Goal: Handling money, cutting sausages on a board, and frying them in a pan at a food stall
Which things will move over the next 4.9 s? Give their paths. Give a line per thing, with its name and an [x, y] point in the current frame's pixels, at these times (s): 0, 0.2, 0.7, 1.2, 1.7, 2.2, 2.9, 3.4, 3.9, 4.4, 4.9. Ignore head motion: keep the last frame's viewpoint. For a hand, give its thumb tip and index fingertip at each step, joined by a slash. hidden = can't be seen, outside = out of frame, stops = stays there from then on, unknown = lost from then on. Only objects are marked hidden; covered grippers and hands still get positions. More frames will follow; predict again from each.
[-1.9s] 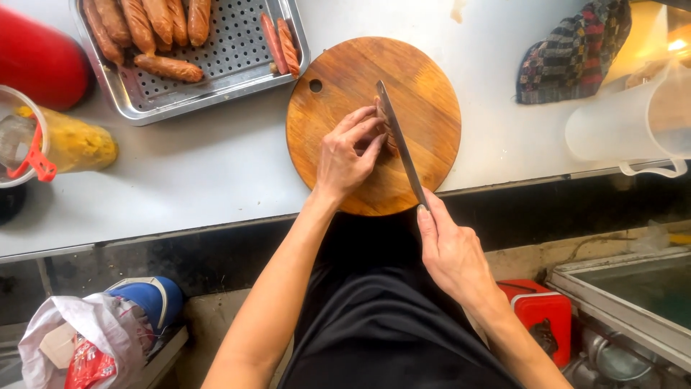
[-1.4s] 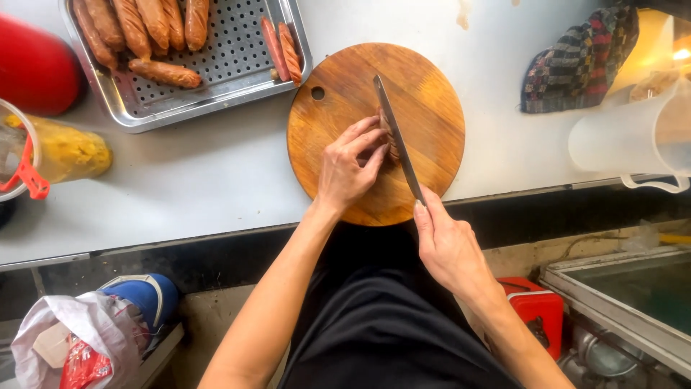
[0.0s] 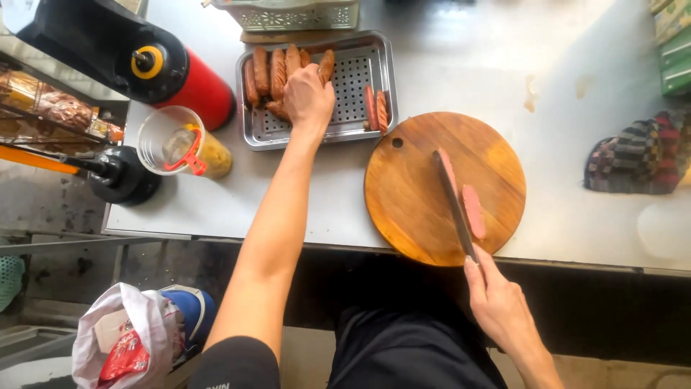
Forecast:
long kitchen knife: [457, 207] [468, 207] [463, 193] [457, 184] [453, 183] [454, 194] [452, 192] [443, 177] [457, 217] [427, 216] [450, 199]
browned sausage: [461, 192] [477, 192] [484, 186] stops
browned sausage: [326, 67] [330, 65] [437, 177] [446, 182] [444, 182] [443, 183] [440, 178] [438, 175] [444, 178] [445, 182] [463, 179]
browned sausage: [278, 109] [278, 109] [278, 109] [278, 109] [278, 109] [278, 109] [278, 109] [278, 109] [278, 109] [298, 117] [405, 167]
left hand: [326, 77]/[320, 72] [323, 82]/[321, 76] [449, 191]/[437, 167] [445, 193]/[445, 176] stops
right hand: [468, 263]/[463, 245] [484, 265]/[484, 245] [478, 251]/[475, 232] [469, 245]/[468, 224] [463, 242]/[462, 223] [464, 255]/[463, 233] [461, 252]/[462, 233] [455, 231]/[453, 216] [470, 276]/[469, 251] [451, 272]/[447, 250] [462, 256]/[462, 237]

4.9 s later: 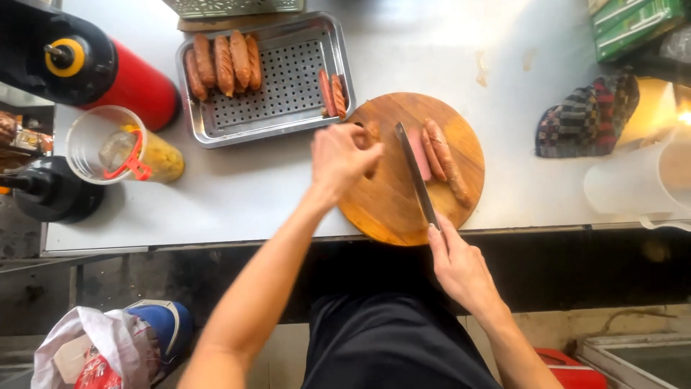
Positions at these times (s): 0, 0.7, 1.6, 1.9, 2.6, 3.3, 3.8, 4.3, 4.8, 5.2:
long kitchen knife: [417, 175] [418, 171] [416, 180] [418, 182] [403, 159] [429, 208] [422, 192] [415, 176] [415, 171] [416, 166]
browned sausage: [370, 148] [404, 164] [401, 164] [401, 164] [399, 164] [395, 159] [417, 152] stops
browned sausage: [240, 58] [240, 58] [240, 58] [240, 58] [240, 58] [240, 58] [240, 57] [306, 98] [403, 171] [404, 171]
left hand: [379, 148]/[365, 137] [400, 173]/[400, 156] [402, 172]/[401, 157] [402, 172]/[402, 157] [400, 171]/[399, 157] [391, 176]/[388, 156] [257, 64]/[249, 58] [325, 110]/[314, 99] [396, 179]/[395, 160] [404, 183]/[402, 164]
right hand: [433, 229]/[431, 211] [431, 222]/[429, 203] [431, 236]/[427, 214] [432, 238]/[428, 217] [415, 209]/[414, 192] [448, 266]/[443, 243] unknown

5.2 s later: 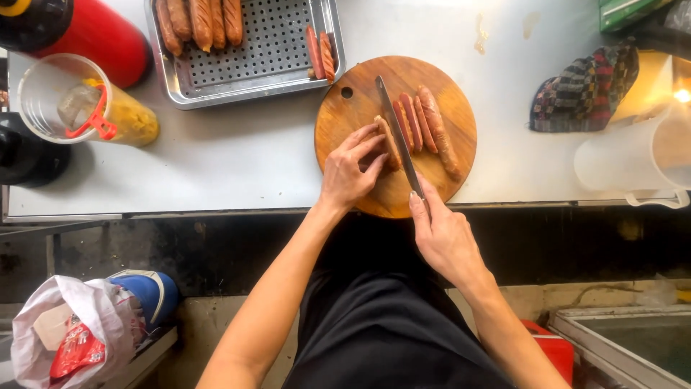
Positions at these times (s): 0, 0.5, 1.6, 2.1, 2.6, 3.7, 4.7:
long kitchen knife: [399, 137] [394, 142] [391, 145] [390, 145] [422, 170] [418, 174] [396, 145]
browned sausage: [388, 143] [386, 143] [383, 142] [383, 146] [378, 137] [426, 141] [417, 148]
browned sausage: [233, 21] [233, 21] [233, 21] [233, 21] [233, 21] [244, 8] [386, 148]
left hand: [388, 156]/[387, 136] [389, 155]/[387, 137] [385, 152]/[382, 136] [391, 161]/[383, 137] [379, 161]/[373, 128] [240, 32]/[239, 21] [385, 154]/[383, 139]
right hand: [414, 197]/[413, 175] [410, 200]/[408, 179] [406, 199]/[405, 183] [402, 197]/[401, 178] [433, 233]/[431, 206] [434, 233]/[435, 208] [410, 201]/[408, 180]

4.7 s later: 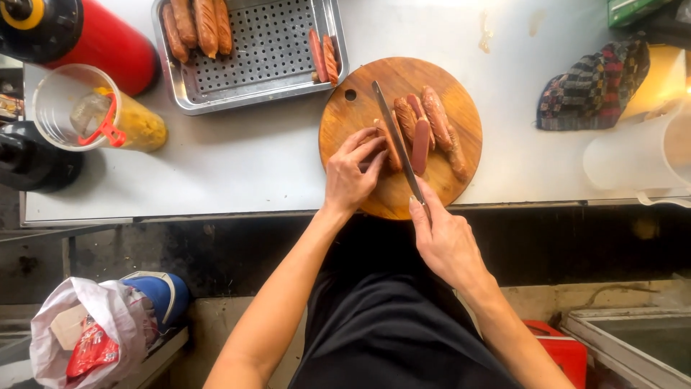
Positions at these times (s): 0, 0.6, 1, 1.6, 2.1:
long kitchen knife: [398, 143] [393, 141] [402, 164] [393, 147] [390, 135]
browned sausage: [389, 146] [384, 140] [382, 136] [373, 126] [370, 118]
right hand: [413, 199]/[411, 177] [409, 200]/[408, 177] [416, 223]/[417, 199] [407, 203]/[409, 183] [403, 195]/[406, 171]

